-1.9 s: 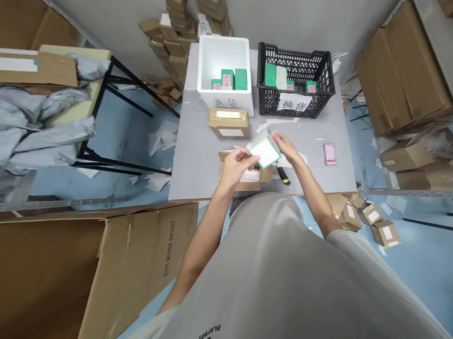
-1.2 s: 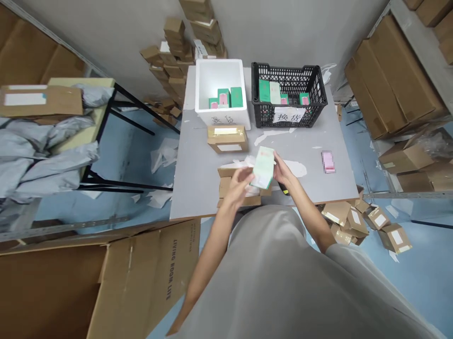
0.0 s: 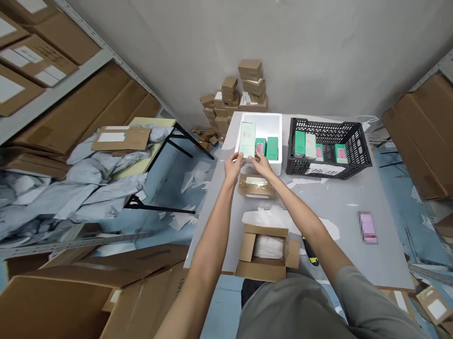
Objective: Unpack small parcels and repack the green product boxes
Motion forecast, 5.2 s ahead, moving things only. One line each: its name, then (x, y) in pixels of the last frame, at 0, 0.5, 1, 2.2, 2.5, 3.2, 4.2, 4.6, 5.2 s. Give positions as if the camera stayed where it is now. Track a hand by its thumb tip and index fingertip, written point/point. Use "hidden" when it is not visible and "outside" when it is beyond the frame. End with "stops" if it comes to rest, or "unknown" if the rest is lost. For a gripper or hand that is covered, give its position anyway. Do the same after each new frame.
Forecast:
green product box: (247, 139) (246, 144) (249, 149) stops
open small cardboard box: (268, 252) (268, 252) (268, 252) (276, 255) (273, 257) (273, 255) (271, 252) (272, 254) (270, 255)
white wrapping paper: (265, 218) (265, 218) (265, 218) (265, 218) (265, 218) (271, 217) (266, 253) (274, 253) (272, 255)
left hand: (242, 153)/(241, 154) (243, 156)/(243, 157) (245, 161)/(248, 159) (260, 263)/(250, 246) (254, 267)/(246, 253) (258, 263)/(246, 252) (254, 260)/(248, 249) (253, 260)/(244, 250) (253, 262)/(246, 254)
right hand: (244, 153)/(246, 146) (250, 157)/(249, 155) (245, 162)/(244, 160) (298, 245)/(296, 245) (295, 229)/(293, 231) (284, 218)/(280, 215) (270, 252)/(267, 253) (290, 245)/(285, 239) (286, 252)/(282, 245)

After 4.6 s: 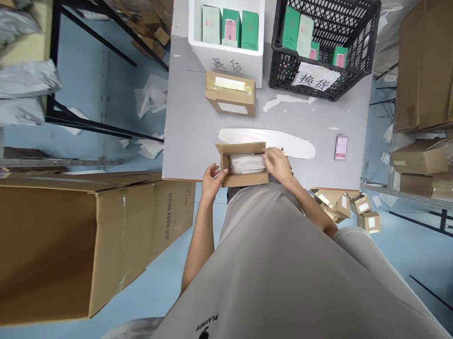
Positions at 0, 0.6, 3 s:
left hand: (227, 170)/(218, 163) (227, 171)/(220, 167) (359, 225)/(350, 220)

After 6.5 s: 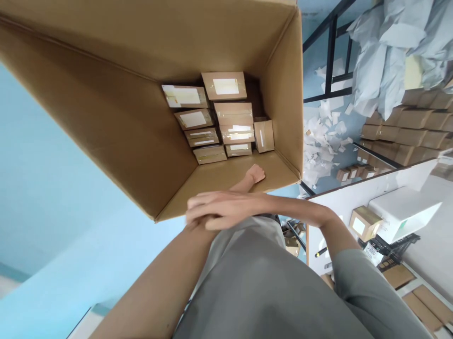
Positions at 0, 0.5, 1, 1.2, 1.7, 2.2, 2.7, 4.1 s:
taped cardboard parcel: (264, 136) (264, 136) (264, 136) (262, 135) (261, 137) (262, 140) (277, 136) (328, 225)
right hand: (207, 219)/(193, 237) (216, 202)/(206, 215) (250, 149)/(246, 147) (261, 138)/(260, 128) (258, 129)/(256, 121) (261, 135)/(258, 125) (295, 168)/(306, 142) (270, 149)/(268, 143)

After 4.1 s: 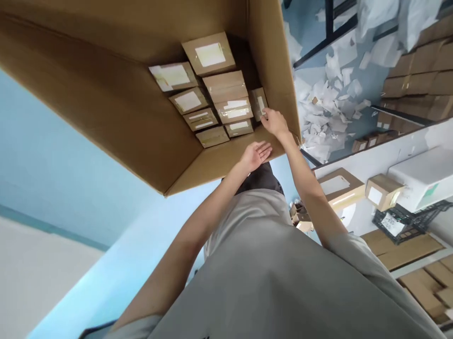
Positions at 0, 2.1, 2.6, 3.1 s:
taped cardboard parcel: (259, 104) (299, 69) (340, 191) (336, 181)
left hand: (262, 143)/(262, 140) (280, 142)/(286, 136) (321, 201)/(321, 196) (324, 196)/(320, 195)
right hand: (263, 118)/(261, 112) (304, 130)/(318, 83) (353, 183)/(365, 182) (351, 179)/(362, 179)

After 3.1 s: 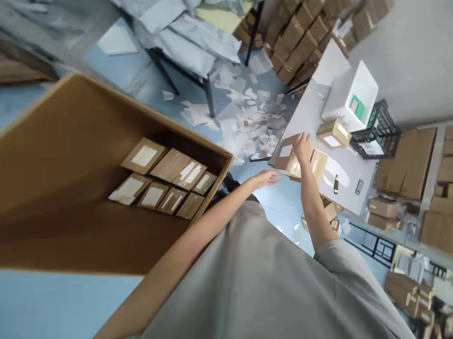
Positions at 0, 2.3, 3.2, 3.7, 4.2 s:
taped cardboard parcel: (170, 165) (130, 186) (344, 203) (377, 199) (351, 184)
right hand: (292, 142)/(302, 135) (164, 168)/(171, 154) (338, 208)/(331, 196) (351, 210)/(344, 205) (337, 197)/(331, 192)

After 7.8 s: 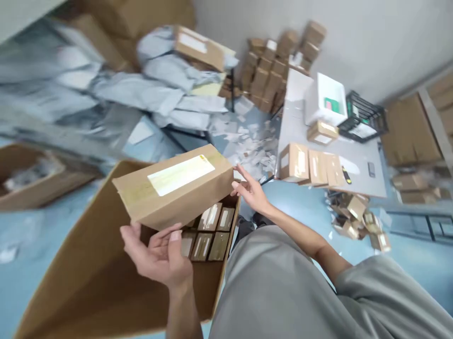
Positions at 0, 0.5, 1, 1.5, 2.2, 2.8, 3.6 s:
taped cardboard parcel with white label: (177, 186) (370, 171) (406, 164) (371, 158) (365, 149) stops
yellow-taped parcel with two white labels: (323, 133) (323, 133) (323, 133) (323, 133) (323, 129) (325, 133) (345, 157)
left hand: (178, 234)/(126, 226) (301, 165)/(298, 137) (363, 161)/(365, 144) (338, 156)/(338, 149) (303, 146)/(298, 138) (317, 130)/(314, 123) (334, 150)/(324, 148)

